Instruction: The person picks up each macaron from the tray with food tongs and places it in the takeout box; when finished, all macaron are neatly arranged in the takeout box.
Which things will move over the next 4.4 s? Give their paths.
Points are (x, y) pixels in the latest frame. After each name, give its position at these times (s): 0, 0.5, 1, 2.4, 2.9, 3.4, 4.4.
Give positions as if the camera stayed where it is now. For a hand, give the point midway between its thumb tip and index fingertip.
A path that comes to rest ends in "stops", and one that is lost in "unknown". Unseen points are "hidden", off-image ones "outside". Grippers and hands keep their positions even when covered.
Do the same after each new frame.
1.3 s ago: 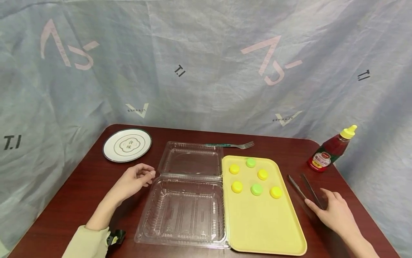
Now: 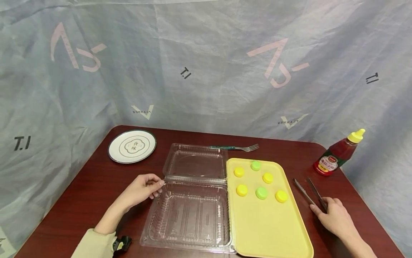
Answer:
metal food tongs: (313, 198) (319, 193) (321, 189) (309, 189) (304, 199) (304, 202) (301, 196)
right hand: (320, 201) (325, 199) (326, 193) (315, 197) (310, 208) (309, 211) (307, 203)

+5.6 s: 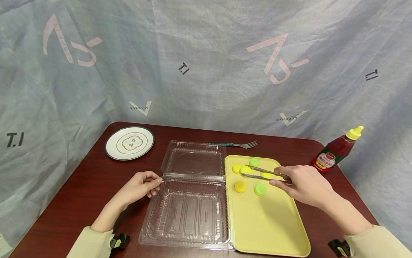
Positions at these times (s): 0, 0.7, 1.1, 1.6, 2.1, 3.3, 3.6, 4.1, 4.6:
metal food tongs: (267, 175) (246, 173) (229, 178) (212, 187) (200, 191) (195, 196) (195, 196) (197, 191) (207, 186)
yellow macaron: (246, 171) (223, 171) (206, 177) (191, 187) (180, 194) (177, 199) stops
right hand: (274, 179) (254, 178) (238, 183) (219, 187) (207, 194) (203, 199) (203, 198) (204, 192) (214, 188)

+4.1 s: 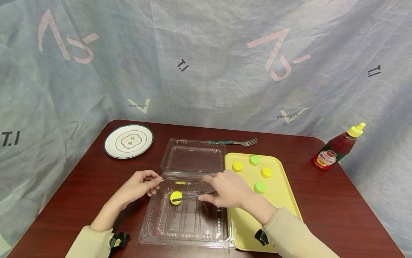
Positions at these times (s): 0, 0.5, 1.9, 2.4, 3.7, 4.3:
metal food tongs: (196, 189) (206, 184) (258, 176) (270, 182) (281, 191) (281, 191)
right hand: (204, 191) (214, 186) (265, 182) (276, 188) (287, 198) (287, 198)

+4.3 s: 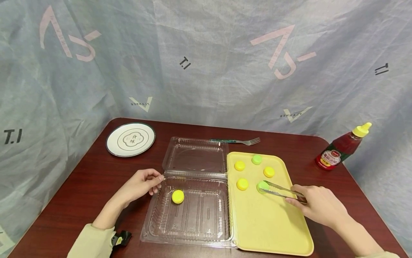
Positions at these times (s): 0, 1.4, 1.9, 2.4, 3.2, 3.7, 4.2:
metal food tongs: (284, 191) (277, 179) (267, 179) (254, 178) (229, 188) (215, 196) (204, 204)
green macaron: (263, 187) (256, 176) (245, 176) (232, 176) (207, 189) (195, 198) (185, 209)
right hand: (290, 198) (285, 187) (275, 184) (262, 183) (240, 193) (224, 200) (217, 208)

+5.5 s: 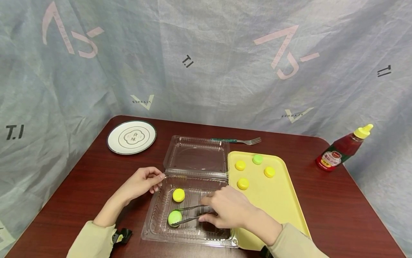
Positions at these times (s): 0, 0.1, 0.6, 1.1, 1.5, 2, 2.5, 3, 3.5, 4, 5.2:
metal food tongs: (194, 213) (194, 213) (194, 213) (196, 209) (204, 200) (227, 184) (251, 173) (266, 168) (279, 169) (287, 172) (289, 174)
right hand: (206, 215) (205, 215) (205, 214) (208, 212) (214, 202) (234, 188) (257, 178) (272, 174) (286, 174) (294, 177) (294, 179)

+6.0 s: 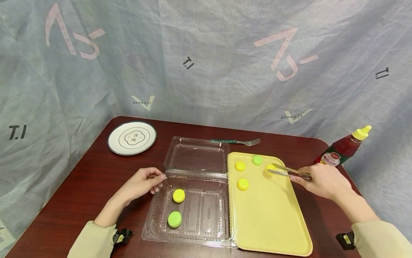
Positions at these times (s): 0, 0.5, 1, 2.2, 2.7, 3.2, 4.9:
metal food tongs: (290, 172) (285, 169) (274, 168) (244, 176) (230, 182) (220, 189) (215, 194)
yellow macaron: (271, 169) (264, 165) (252, 166) (221, 177) (209, 185) (200, 192) (196, 196)
right hand: (295, 178) (290, 173) (280, 174) (251, 181) (239, 187) (232, 194) (226, 199)

